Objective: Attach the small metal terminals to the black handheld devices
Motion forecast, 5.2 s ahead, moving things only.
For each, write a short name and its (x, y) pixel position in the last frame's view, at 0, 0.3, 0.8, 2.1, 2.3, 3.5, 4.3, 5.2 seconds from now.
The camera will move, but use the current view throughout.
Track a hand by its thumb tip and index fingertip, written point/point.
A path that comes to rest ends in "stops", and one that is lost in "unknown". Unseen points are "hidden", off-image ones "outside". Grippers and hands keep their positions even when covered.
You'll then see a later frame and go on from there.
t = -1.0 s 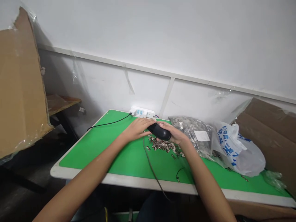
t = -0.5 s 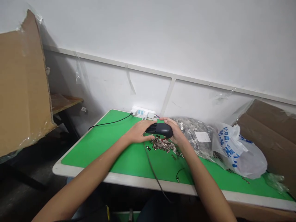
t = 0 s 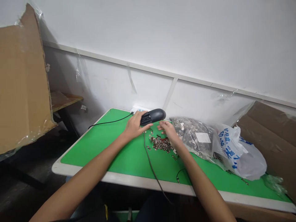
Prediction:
left hand: (151, 125)/(149, 112) (154, 126)/(151, 115) (152, 121)/(149, 116) (152, 122)/(150, 116) (151, 121)/(152, 117) (152, 121)/(158, 118) (153, 127)/(151, 118) (153, 129)/(152, 119)
right hand: (159, 122)/(159, 123) (151, 130)/(152, 129) (158, 127)/(157, 128) (150, 128)/(157, 126) (150, 127)/(158, 126) (154, 125)/(156, 129) (156, 126)/(159, 122) (156, 128)/(153, 128)

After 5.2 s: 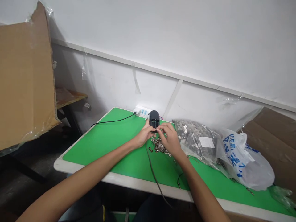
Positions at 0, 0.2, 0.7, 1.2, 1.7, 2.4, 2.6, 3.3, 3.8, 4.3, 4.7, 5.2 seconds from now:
black handheld device: (154, 120) (154, 119) (154, 119) (156, 120) (155, 119) (158, 117) (156, 114) (152, 150) (148, 151) (149, 149) (148, 146) (146, 145)
left hand: (156, 130)/(155, 120) (156, 129)/(155, 120) (155, 128)/(155, 121) (156, 130)/(158, 121) (156, 129)/(157, 121) (154, 124)/(156, 115) (149, 116)/(152, 111) (157, 129)/(155, 133) (159, 133)/(156, 137) (158, 128)/(156, 136) (156, 130)/(155, 133) (155, 131)/(154, 133)
right hand: (159, 130)/(156, 129) (159, 130)/(156, 130) (158, 134)/(154, 130) (157, 135)/(153, 136) (157, 134)/(152, 133) (167, 128)/(165, 127) (178, 124)/(177, 122) (154, 143)/(154, 133) (155, 142)/(150, 138) (154, 140)/(150, 137) stops

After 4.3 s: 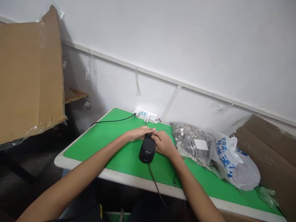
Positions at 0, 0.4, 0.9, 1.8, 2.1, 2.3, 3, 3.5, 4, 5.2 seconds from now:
black handheld device: (147, 149) (146, 145) (144, 145) (144, 149) (144, 149) (144, 150) (146, 148) (151, 122) (154, 120) (148, 116)
left hand: (156, 129)/(154, 136) (154, 130)/(153, 133) (153, 131)/(152, 134) (152, 133)/(152, 136) (152, 133)/(151, 137) (151, 133)/(152, 137) (151, 130)/(151, 134) (145, 118)/(146, 118) (147, 123)/(147, 120) (150, 121)/(147, 117)
right hand: (152, 140)/(148, 137) (152, 138)/(148, 135) (150, 138)/(148, 136) (149, 138)/(148, 138) (150, 139)/(149, 138) (150, 139)/(149, 139) (152, 139)/(147, 136) (162, 131)/(161, 128) (156, 132)/(159, 124) (164, 138)/(163, 138)

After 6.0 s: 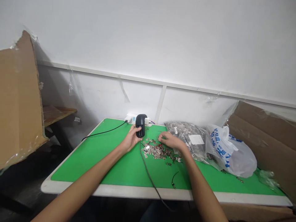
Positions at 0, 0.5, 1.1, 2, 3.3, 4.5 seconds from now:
black handheld device: (141, 125) (142, 127) (142, 130) (140, 128) (148, 134) (148, 132)
left hand: (143, 130)/(139, 126) (140, 129)/(147, 130) (142, 128)/(149, 131) (148, 135)/(146, 130) (145, 129)/(154, 141) (146, 133)/(148, 141)
right hand: (160, 139)/(159, 142) (155, 133)/(155, 136) (153, 135)/(152, 131) (153, 136)/(152, 134) (151, 137)/(149, 138) (150, 139)/(151, 142)

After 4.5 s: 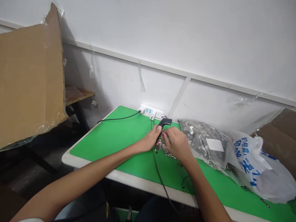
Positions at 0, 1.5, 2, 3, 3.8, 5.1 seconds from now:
black handheld device: (163, 125) (161, 131) (160, 132) (159, 130) (159, 130) (161, 132)
right hand: (164, 133)/(164, 137) (162, 130)/(161, 130) (161, 131)/(160, 133) (155, 142)/(156, 133) (155, 143)/(156, 136) (155, 147)/(156, 138)

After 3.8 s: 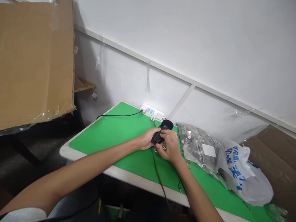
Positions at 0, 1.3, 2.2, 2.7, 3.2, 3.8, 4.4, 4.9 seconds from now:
left hand: (160, 129)/(162, 134) (165, 130)/(164, 134) (161, 123)/(169, 132) (163, 124)/(167, 128) (167, 131)/(169, 131) (170, 135)/(168, 133) (167, 134)/(167, 125) (167, 135)/(169, 124)
right hand: (157, 144)/(158, 136) (156, 147)/(158, 138) (164, 133)/(178, 124) (163, 129)/(174, 122) (178, 127)/(173, 122) (181, 125)/(172, 125) (176, 127)/(171, 123) (174, 127)/(171, 124)

